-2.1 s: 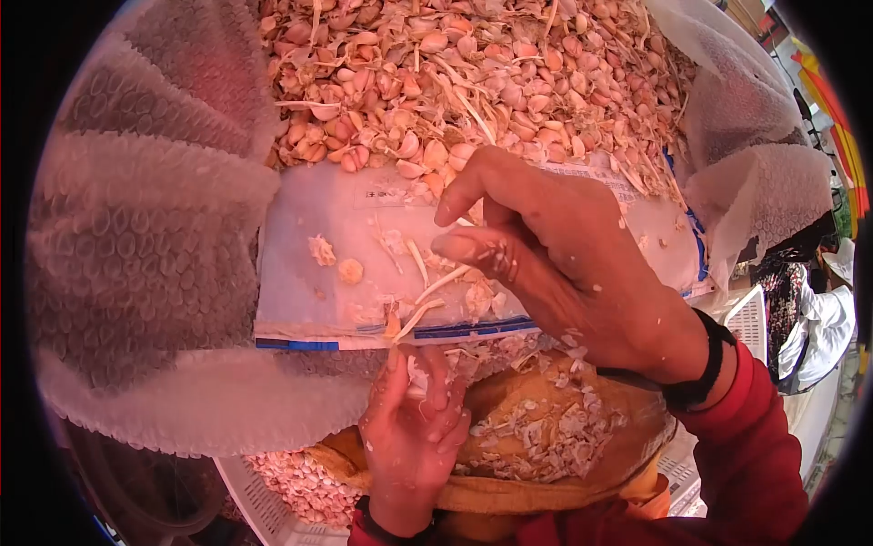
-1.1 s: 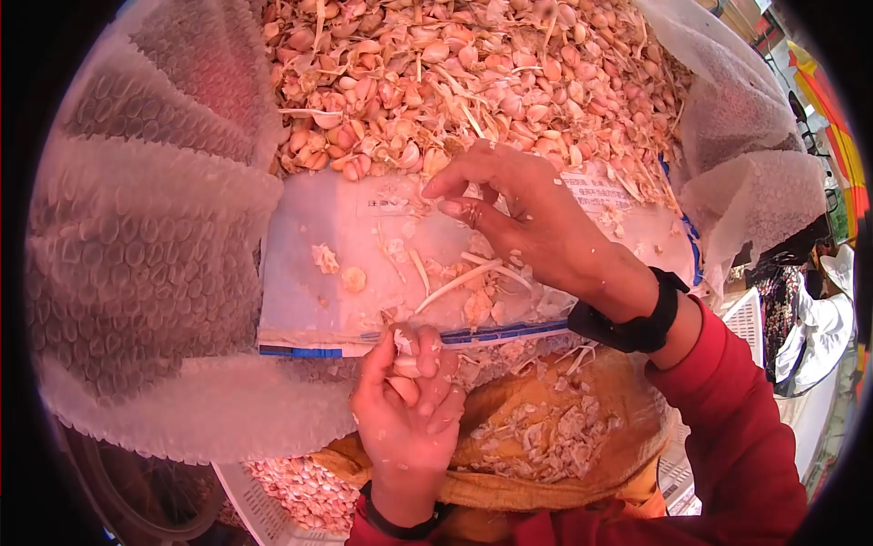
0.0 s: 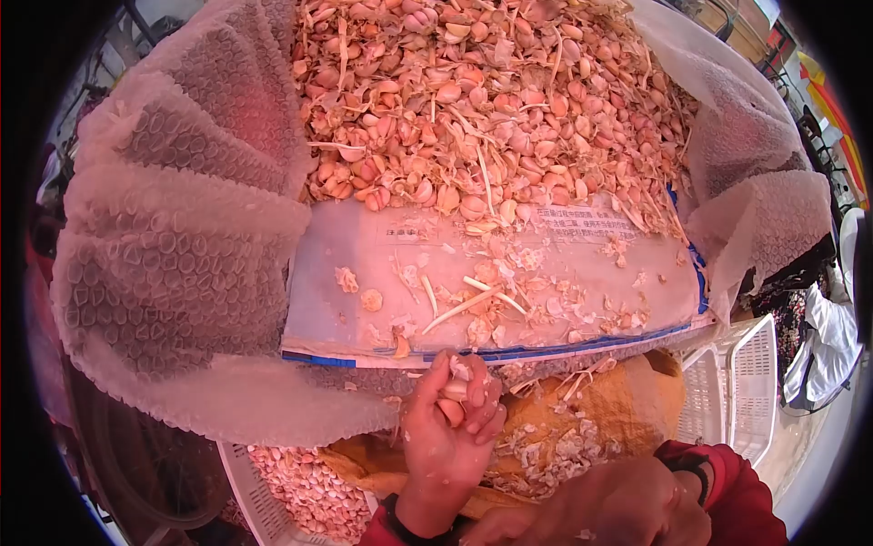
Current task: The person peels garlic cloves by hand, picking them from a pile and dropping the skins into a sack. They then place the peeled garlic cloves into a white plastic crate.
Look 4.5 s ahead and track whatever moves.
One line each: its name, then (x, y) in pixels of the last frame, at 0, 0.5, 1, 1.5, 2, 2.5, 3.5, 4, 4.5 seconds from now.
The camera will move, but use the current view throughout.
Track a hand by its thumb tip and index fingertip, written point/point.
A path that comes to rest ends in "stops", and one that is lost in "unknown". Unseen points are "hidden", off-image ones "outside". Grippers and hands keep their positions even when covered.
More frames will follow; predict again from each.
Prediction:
handful of garlic cloves: (454, 401) (463, 394) (426, 366) (438, 369) (372, 384) (400, 373) (471, 387) (482, 380) (485, 402)
pale yellowish garlic clove: hidden hidden hidden hidden hidden hidden (572, 296) (581, 340) (581, 418)
long dry garlic stem: (461, 307) (461, 307) (461, 307) (477, 379) (493, 450) (500, 454) stops
left hand: (437, 358)/(459, 381) (451, 352)/(468, 370) (414, 325)/(429, 340) (417, 325)/(441, 336) (360, 349)/(373, 374) (387, 341)/(398, 363) (454, 348)/(476, 360) (459, 340)/(492, 341) (463, 360)/(491, 360)
right hand: outside outside (490, 266)/(488, 235) (489, 309)/(472, 289) (504, 431)/(475, 394) (526, 220)/(518, 205) (579, 302)/(551, 288) (604, 342)/(553, 337) (616, 416)/(558, 404)

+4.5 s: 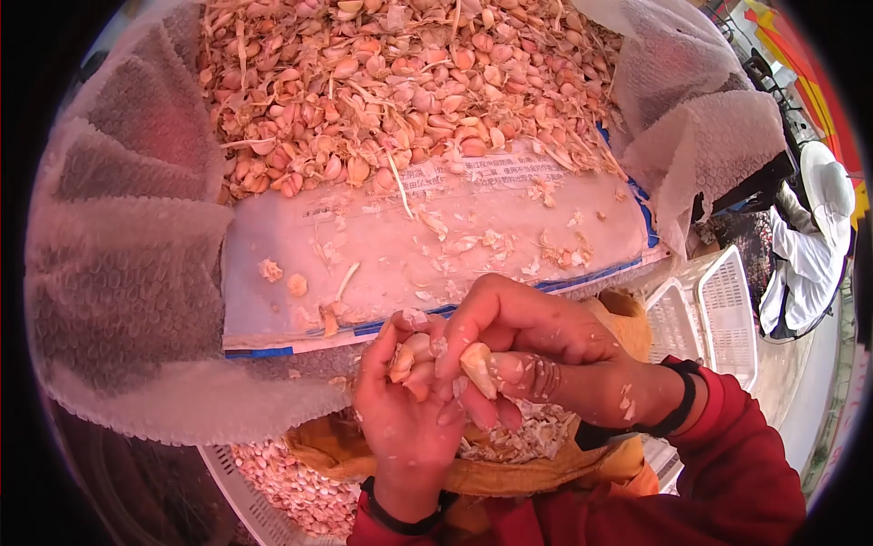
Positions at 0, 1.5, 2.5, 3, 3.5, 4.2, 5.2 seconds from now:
handful of garlic cloves: (413, 367) (408, 337) (373, 346) (418, 442) (417, 544) (275, 525) (263, 532)
pale yellowish garlic clove: (479, 369) (396, 326) hidden hidden hidden hidden hidden
plump whitish garlic clove: hidden hidden (434, 193) hidden hidden outside (249, 511)
left hand: (383, 327)/(410, 322) (376, 298)/(400, 298) (351, 311)/(369, 328) (383, 386)/(420, 427) (377, 485)/(423, 532) (240, 493)/(259, 506) (233, 519)/(245, 505)
right hand: (514, 362)/(457, 356) (453, 265)/(439, 247) (453, 192)/(428, 177) unknown

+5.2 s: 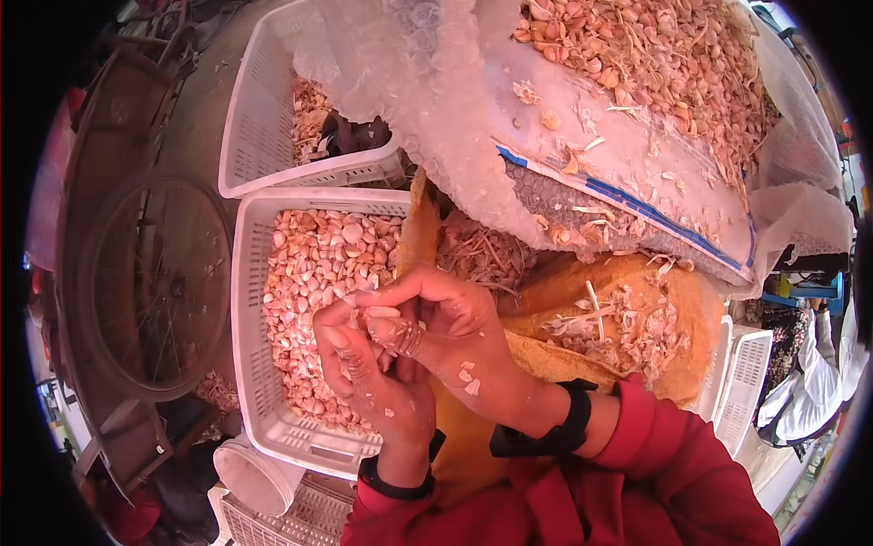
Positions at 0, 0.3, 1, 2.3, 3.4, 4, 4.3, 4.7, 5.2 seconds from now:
handful of garlic cloves: (378, 355) (359, 376) hidden hidden hidden hidden hidden hidden hidden
left hand: (342, 319)/(365, 308) (351, 333)/(359, 324) (324, 290)/(320, 285) (338, 371)/(330, 361) (376, 368)/(367, 347) (322, 267)/(313, 249) (316, 338)/(306, 320) (340, 334)/(323, 316) (369, 318)/(361, 299)
right hand: (379, 328)/(369, 307) (376, 334)/(365, 325) (379, 321)/(374, 279) (428, 297)/(410, 288) (436, 295)/(417, 287) (426, 290)/(414, 287) (426, 296)/(412, 293) (431, 323)/(403, 306) (670, 294)/(644, 292)

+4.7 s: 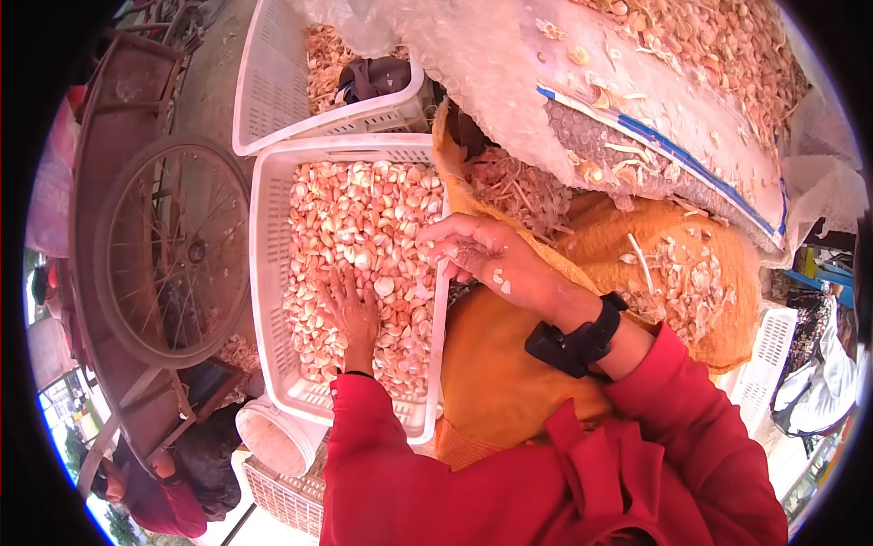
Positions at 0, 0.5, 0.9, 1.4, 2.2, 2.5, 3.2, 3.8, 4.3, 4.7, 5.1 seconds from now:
orange-tinted garlic clove: hidden hidden hidden hidden (805, 176) (775, 177) (769, 169) (763, 161) (665, 129) (749, 186) (773, 246)
garlic clove with pointed papery skin: hidden hidden hidden hidden hidden hidden hidden (650, 25) (714, 44) hidden hidden
left hand: (362, 286)/(344, 268) (392, 265)/(384, 245) (531, 204)/(554, 191) (638, 196)/(659, 206) (806, 196)/(770, 146) (795, 190)/(766, 144) (826, 239)/(819, 261) (740, 128)/(746, 147) (647, 100)/(670, 124) (735, 145)/(748, 183) (768, 213)/(773, 243)
right hand: (458, 265)/(428, 246) (719, 232)/(693, 227) (696, 50)/(692, 47) (684, 66)/(678, 43) (816, 188)/(790, 155) (769, 197)/(768, 161) (772, 192)/(755, 182) (663, 24)/(653, 15) (714, 53)/(695, 43) (830, 387)/(844, 349) unknown

